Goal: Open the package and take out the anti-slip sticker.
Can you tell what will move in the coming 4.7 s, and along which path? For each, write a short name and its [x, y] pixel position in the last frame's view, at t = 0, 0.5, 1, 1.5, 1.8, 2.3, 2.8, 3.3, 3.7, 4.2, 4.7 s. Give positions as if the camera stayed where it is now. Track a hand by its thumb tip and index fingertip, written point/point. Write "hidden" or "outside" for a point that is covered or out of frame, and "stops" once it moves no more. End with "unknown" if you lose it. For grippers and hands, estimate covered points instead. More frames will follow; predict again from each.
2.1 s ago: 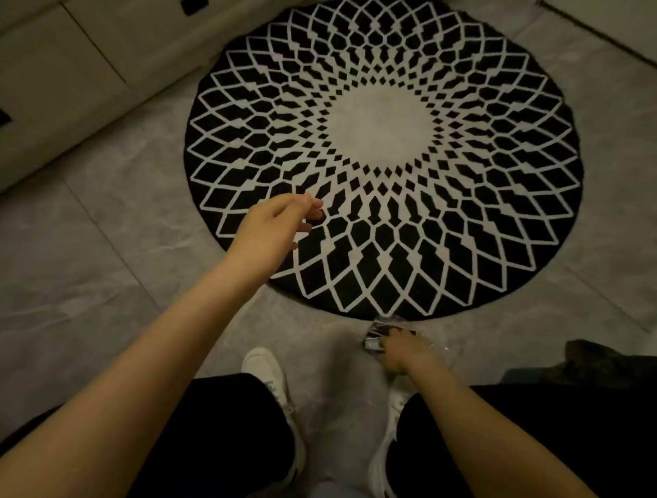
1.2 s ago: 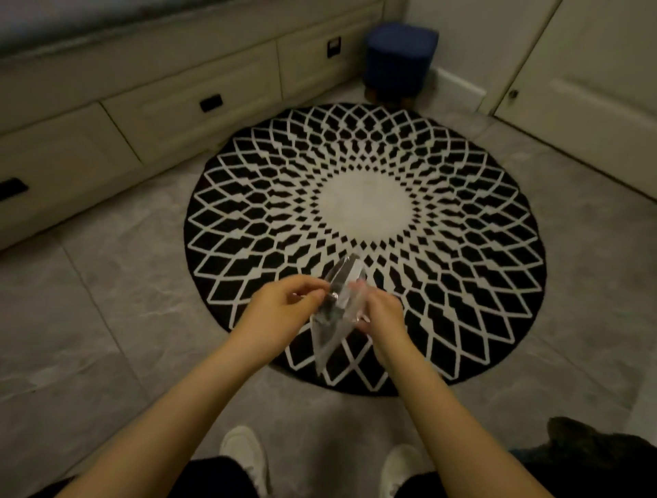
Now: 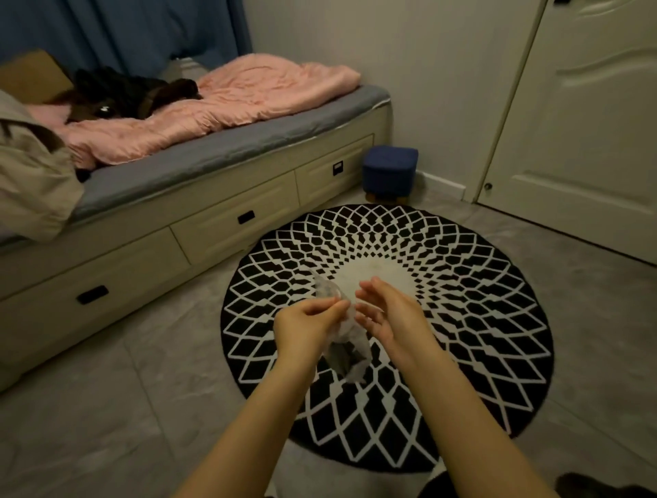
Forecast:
clear plastic zip bag: [345, 339] [318, 287] [358, 315] [345, 319] [342, 322] [347, 307] [338, 340] [333, 332] [330, 318] [326, 321] [317, 320]
bunch of black anti-slip stickers: [346, 356] [352, 352] [358, 348] [344, 340] [341, 343] [344, 334] [332, 357] [327, 352] [326, 325] [336, 334] [317, 342]
left hand: [349, 302]/[346, 297] [324, 293]/[331, 280] [352, 299]/[363, 288] [346, 295]/[347, 296] [333, 296]/[342, 297] [344, 298]/[346, 300] [338, 295]/[343, 309] [328, 284]/[324, 298] [295, 299]/[294, 309] [290, 301]/[288, 306] [287, 291]/[291, 279]
right hand: [369, 278]/[355, 286] [342, 275]/[333, 286] [360, 293]/[354, 295] [342, 309]/[338, 306] [338, 307]/[332, 304] [336, 309]/[335, 303] [339, 298]/[335, 315] [346, 283]/[358, 296] [366, 305]/[371, 313] [348, 304]/[352, 314] [344, 294]/[344, 305]

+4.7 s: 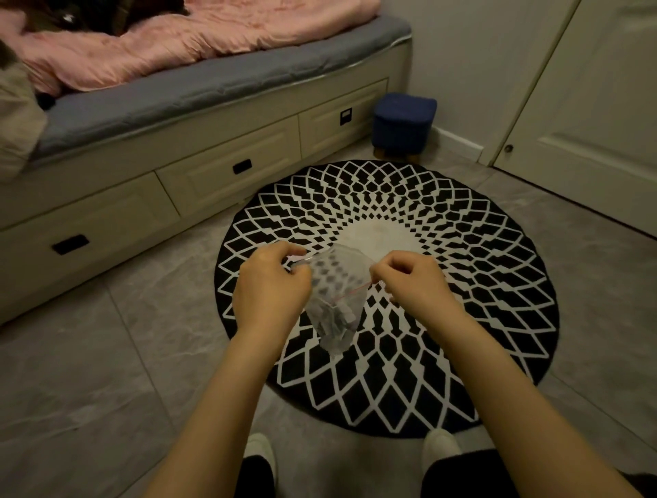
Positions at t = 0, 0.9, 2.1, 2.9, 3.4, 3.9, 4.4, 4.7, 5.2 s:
clear plastic zip bag: [336, 296] [330, 242] [323, 258] [315, 276] [312, 268] [321, 282] [314, 273] [319, 268] [370, 247]
bunch of black anti-slip stickers: [335, 321] [348, 267] [348, 262] [347, 266] [337, 248] [342, 264] [323, 251] [324, 251] [321, 261]
left hand: [299, 260]/[305, 244] [291, 236]/[307, 225] [316, 215]/[327, 239] [344, 259]/[344, 239] [336, 244]/[328, 230] [362, 274]/[357, 256] [347, 268]/[336, 250] [344, 261]/[329, 247] [333, 278]/[333, 252]
right hand: [369, 266]/[369, 281] [378, 258]/[340, 265] [366, 253]/[350, 252] [359, 253]/[344, 247] [369, 246]/[359, 242] [359, 245]/[352, 248] [369, 237]/[362, 241] [383, 232]/[374, 236] [439, 217]/[426, 222]

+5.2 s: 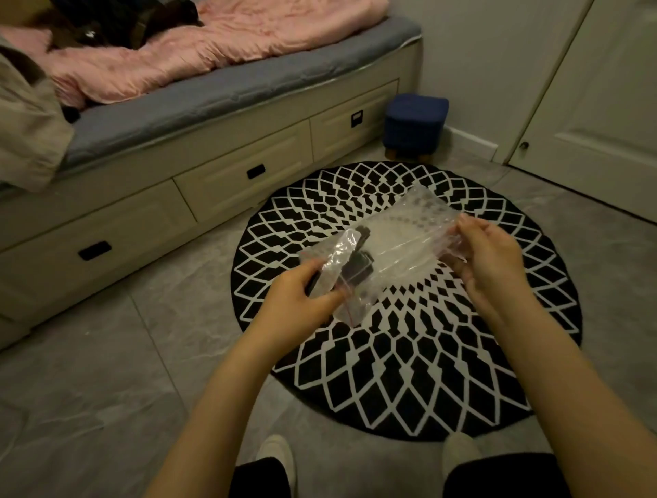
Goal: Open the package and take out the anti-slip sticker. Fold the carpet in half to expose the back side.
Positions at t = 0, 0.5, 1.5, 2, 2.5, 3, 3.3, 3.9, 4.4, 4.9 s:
clear plastic zip bag: [388, 249] [410, 240] outside outside hidden hidden hidden hidden hidden hidden
bunch of black anti-slip stickers: [342, 265] [358, 258] [500, 346] [489, 345] [443, 317] [415, 326] [413, 336] [405, 378] [382, 371] [300, 382]
left hand: [353, 282]/[353, 256] [363, 277]/[368, 274] [518, 367]/[507, 357] [502, 370]/[494, 364] [463, 341]/[453, 329] [426, 349]/[416, 318] [446, 356]/[433, 330] [423, 395]/[436, 363] [435, 360]/[429, 369] [336, 361]/[333, 365]
right hand: [459, 219]/[445, 224] [433, 245]/[425, 231] outside outside [512, 301]/[513, 301] [426, 259]/[396, 278] [420, 279]/[402, 280] [414, 279]/[369, 298] [468, 260]/[411, 274] [422, 295]/[404, 311]

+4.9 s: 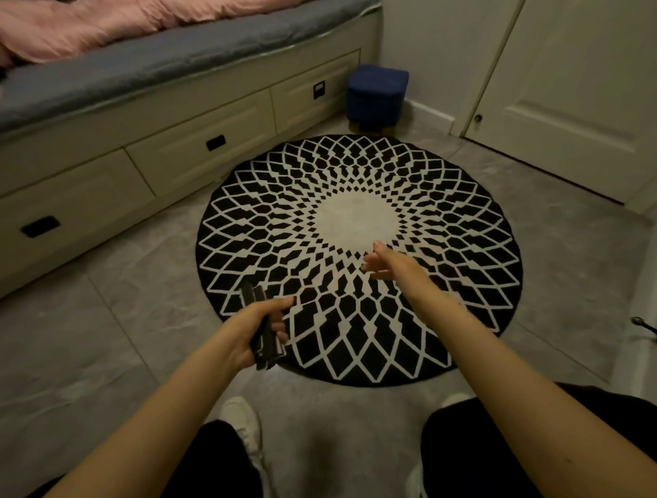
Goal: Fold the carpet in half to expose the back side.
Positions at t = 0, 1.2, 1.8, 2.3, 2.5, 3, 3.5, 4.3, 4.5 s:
bunch of black anti-slip stickers: [263, 325] [285, 362] [276, 336] [244, 334] [231, 346] [234, 313] [258, 291] [301, 389] [300, 391]
round black and white carpet: [356, 221] [356, 221] [354, 220] [352, 239] [351, 260] [346, 268] stops
left hand: [296, 305]/[294, 309] [295, 342]/[296, 347] [285, 333]/[282, 330] [265, 324]/[257, 330] [255, 339]/[245, 345] [259, 306]/[245, 308] [270, 278]/[266, 286] [293, 366]/[292, 371] [293, 370]/[290, 372]
right hand: [374, 240]/[360, 259] [376, 358]/[384, 363] [396, 326]/[396, 331] [414, 306]/[418, 309] [419, 316]/[422, 321] [409, 284]/[402, 292] [377, 270]/[373, 275] [366, 361]/[355, 344] [365, 359]/[359, 357]

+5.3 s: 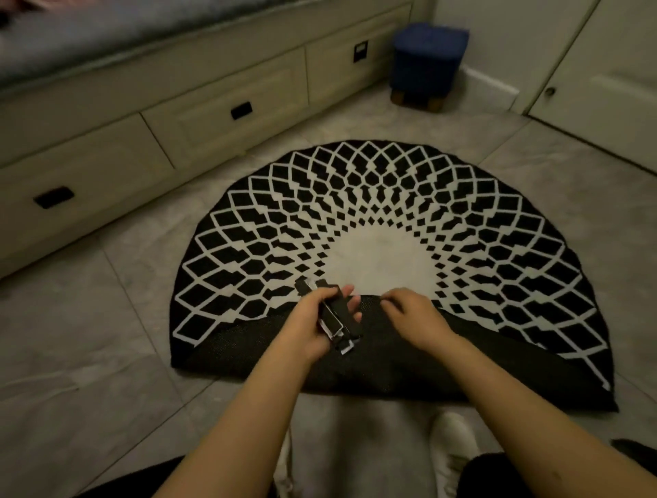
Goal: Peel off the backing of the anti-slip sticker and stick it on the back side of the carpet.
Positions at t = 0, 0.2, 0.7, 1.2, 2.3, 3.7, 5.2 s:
bunch of black anti-slip stickers: [332, 315] [331, 286] [327, 291] [304, 271] [270, 275] [296, 290] [328, 283]
single black anti-slip sticker: hidden hidden [353, 279] [340, 253] [375, 205] [385, 220] [385, 268]
white sticker backing strip: hidden hidden hidden hidden hidden [385, 220] [382, 272]
left hand: [341, 291]/[352, 290] [346, 260]/[367, 254] [340, 251]/[362, 235] [328, 237]/[339, 235] [278, 236]/[278, 230] [333, 243]/[330, 230] [372, 272]/[370, 260]
right hand: [380, 298]/[378, 294] [406, 257]/[399, 256] [381, 284]/[374, 289] [362, 269]/[360, 264] [405, 236]/[400, 234] [389, 235]/[376, 235] [395, 249]/[383, 251]

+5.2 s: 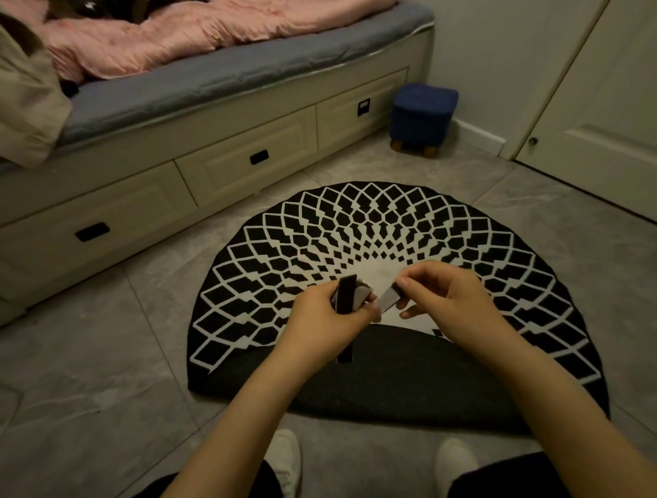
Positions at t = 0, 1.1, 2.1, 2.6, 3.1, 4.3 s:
bunch of black anti-slip stickers: [346, 308] [347, 312] [325, 324] [319, 319] [305, 308] [250, 287]
single black anti-slip sticker: [390, 297] [382, 308] [393, 334] [392, 341] [356, 327] [306, 280]
white sticker backing strip: [388, 300] [382, 311] [396, 339] [395, 346] [364, 343] [420, 318]
left hand: [381, 300]/[379, 290] [388, 285]/[391, 267] [366, 288]/[371, 309] [366, 288]/[354, 299] [336, 278]/[330, 284] [269, 250]/[265, 261]
right hand: [398, 282]/[389, 283] [393, 279]/[391, 267] [376, 301]/[377, 291] [374, 308]/[367, 295] [364, 325]/[360, 315] [404, 277]/[392, 277]

